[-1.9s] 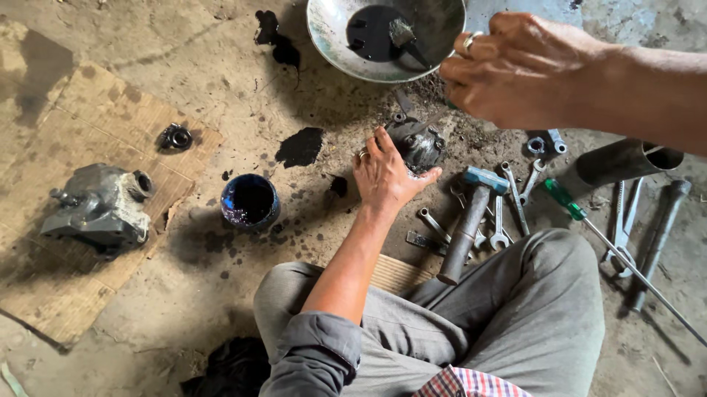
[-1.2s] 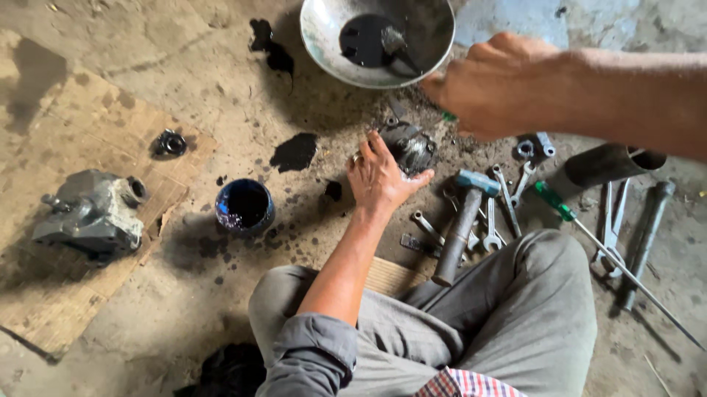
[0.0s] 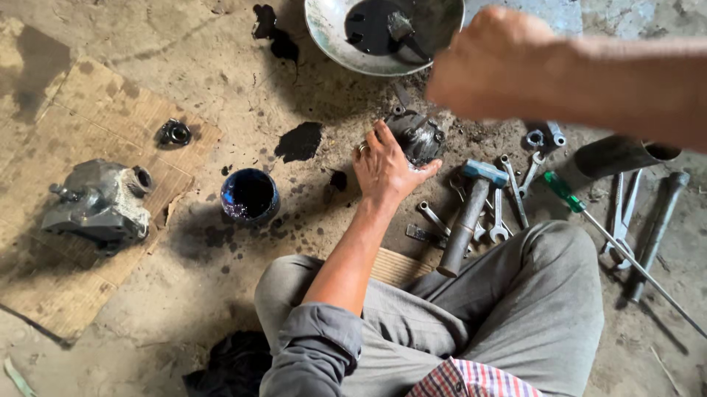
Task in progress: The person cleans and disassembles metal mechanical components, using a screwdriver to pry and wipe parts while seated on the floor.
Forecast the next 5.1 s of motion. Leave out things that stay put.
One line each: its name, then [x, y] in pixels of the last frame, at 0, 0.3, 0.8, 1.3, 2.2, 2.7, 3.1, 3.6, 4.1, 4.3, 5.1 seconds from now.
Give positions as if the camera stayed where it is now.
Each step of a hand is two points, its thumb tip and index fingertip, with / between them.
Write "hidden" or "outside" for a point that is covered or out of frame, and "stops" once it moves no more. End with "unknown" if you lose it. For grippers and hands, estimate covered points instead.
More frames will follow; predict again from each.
green-handled screwdriver: hidden hidden hidden [443, 106] [455, 95] [447, 96] [442, 88] [437, 92] [447, 91] [442, 86] [441, 89]
right hand: [473, 93]/[488, 91] [474, 100]/[465, 92] [463, 101]/[479, 92] [457, 104]/[468, 92] [466, 97]/[447, 75] [446, 73]/[436, 49] [443, 71]/[441, 25] [431, 79]/[431, 46] [447, 82]/[433, 53] [430, 69]/[437, 31] [440, 65]/[428, 52]

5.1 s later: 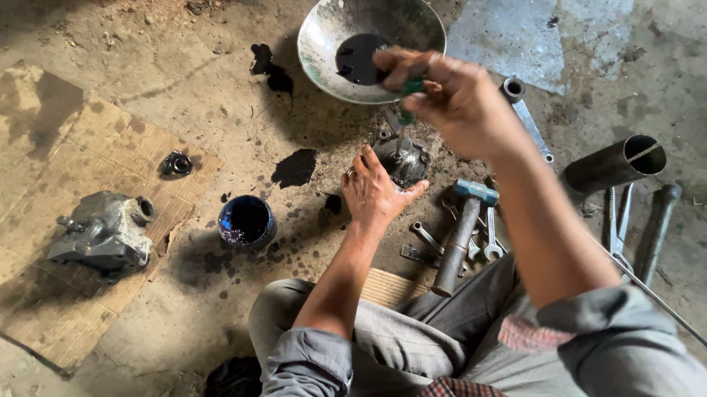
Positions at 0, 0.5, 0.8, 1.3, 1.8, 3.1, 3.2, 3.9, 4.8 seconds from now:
green-handled screwdriver: [405, 117] [407, 113] [428, 142] [405, 124] [412, 120] [404, 124] [408, 125] [425, 132] [428, 128]
right hand: [403, 96]/[390, 85] [400, 94]/[401, 79] [424, 133]/[402, 137] [401, 87]/[392, 109] [390, 80]/[398, 106] [395, 103]/[382, 112] [429, 141]/[423, 122] [440, 132]/[468, 115] [430, 136]/[474, 116]

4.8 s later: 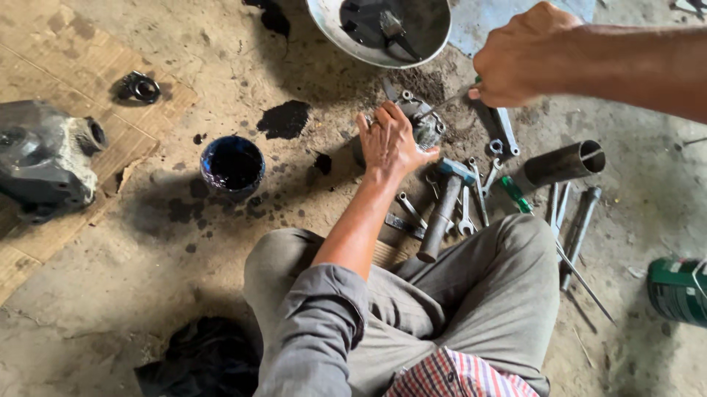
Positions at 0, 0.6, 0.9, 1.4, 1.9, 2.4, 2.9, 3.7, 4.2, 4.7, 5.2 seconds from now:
green-handled screwdriver: [470, 88] [466, 81] [457, 86] [463, 90] [487, 70] [495, 130] [485, 152] [507, 144] [504, 126] [485, 101] [451, 82]
dark domed metal housing cover: [414, 125] [411, 131] [410, 128] [413, 136] [412, 129] [409, 127] [409, 130] [411, 128] [411, 126] [409, 129] [406, 137]
left hand: [437, 152]/[386, 102] [432, 159]/[377, 98] [428, 163]/[377, 100] [421, 173]/[387, 100] [422, 164]/[392, 93] [421, 164]/[389, 95] [420, 162]/[388, 95] [422, 163]/[391, 96] [424, 163]/[390, 96] [422, 165]/[386, 96] [420, 174]/[373, 104]
right hand: [473, 96]/[518, 84] [520, 7]/[506, 29] [507, 13]/[488, 56] [481, 36]/[487, 60] [498, 67]/[503, 65] [517, 133]/[531, 130] [520, 157]/[532, 155] [527, 149]/[541, 147] [524, 121]/[534, 121] [489, 85]/[504, 66] [451, 26]/[459, 56]

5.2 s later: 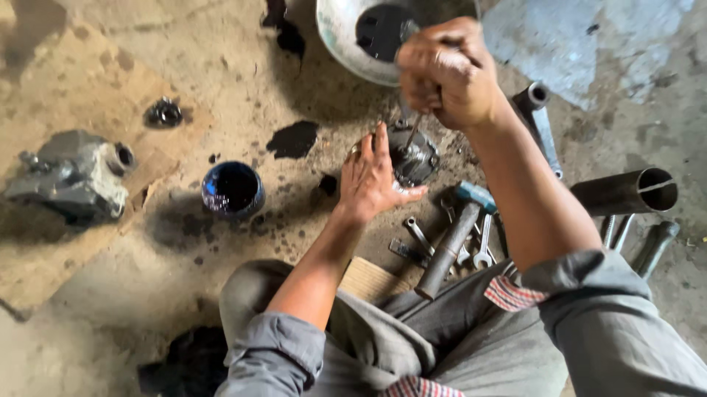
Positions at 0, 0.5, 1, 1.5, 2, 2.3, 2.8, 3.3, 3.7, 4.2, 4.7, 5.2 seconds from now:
green-handled screwdriver: [422, 112] [434, 116] [455, 102] [450, 100] [443, 109] [440, 113] [445, 109] [472, 111] [491, 113] [457, 107] [456, 105] [432, 104]
dark domed metal housing cover: [409, 157] [410, 160] [413, 152] [410, 143] [411, 142] [407, 160] [402, 164] [397, 130] [406, 139] [406, 137] [409, 138] [409, 143]
left hand: [422, 197]/[375, 120] [415, 203]/[380, 118] [414, 194]/[399, 109] [440, 173]/[382, 113] [433, 184]/[388, 103] [393, 211]/[413, 116] [397, 201]/[400, 133] [428, 155]/[390, 114] [427, 164]/[369, 108] [416, 182]/[377, 104] [416, 184]/[381, 102] [417, 188]/[387, 106]
right hand: [416, 53]/[433, 83] [433, 27]/[436, 61] [438, 42]/[429, 85] [443, 39]/[434, 75] [467, 29]/[454, 69] [421, 78]/[419, 117] [418, 77]/[423, 97] [428, 81]/[425, 87] [529, 68]/[527, 102] [475, 56]/[486, 93] [479, 63]/[484, 87] [432, 70]/[437, 91]

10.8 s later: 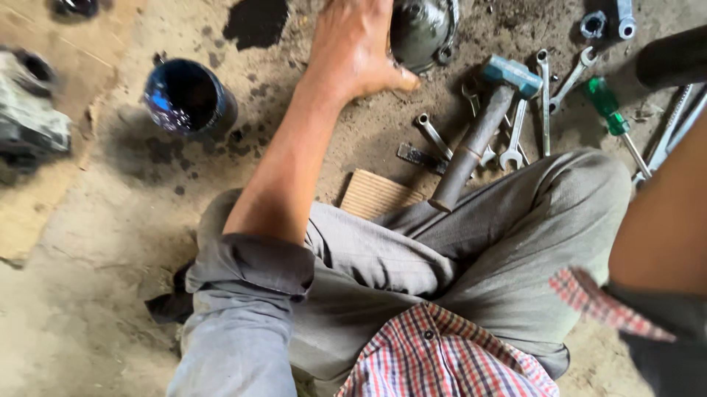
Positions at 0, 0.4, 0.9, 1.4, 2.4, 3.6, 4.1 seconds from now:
green-handled screwdriver: hidden [527, 118] [511, 115] [488, 121] [479, 131] [479, 124] [489, 116]
dark domed metal housing cover: [420, 29] [407, 30] [406, 28] [404, 30] [404, 33] [403, 34] [402, 39]
left hand: [415, 89]/outside [414, 98]/outside [409, 95]/outside [407, 100]/outside [402, 103]/outside [403, 101]/outside [398, 112]/outside
right hand: [643, 2]/outside [572, 133]/[571, 123] [533, 141]/[540, 134] [500, 146]/[511, 127] [485, 164]/[495, 133] [489, 152]/[493, 126] [508, 141]/[507, 119]

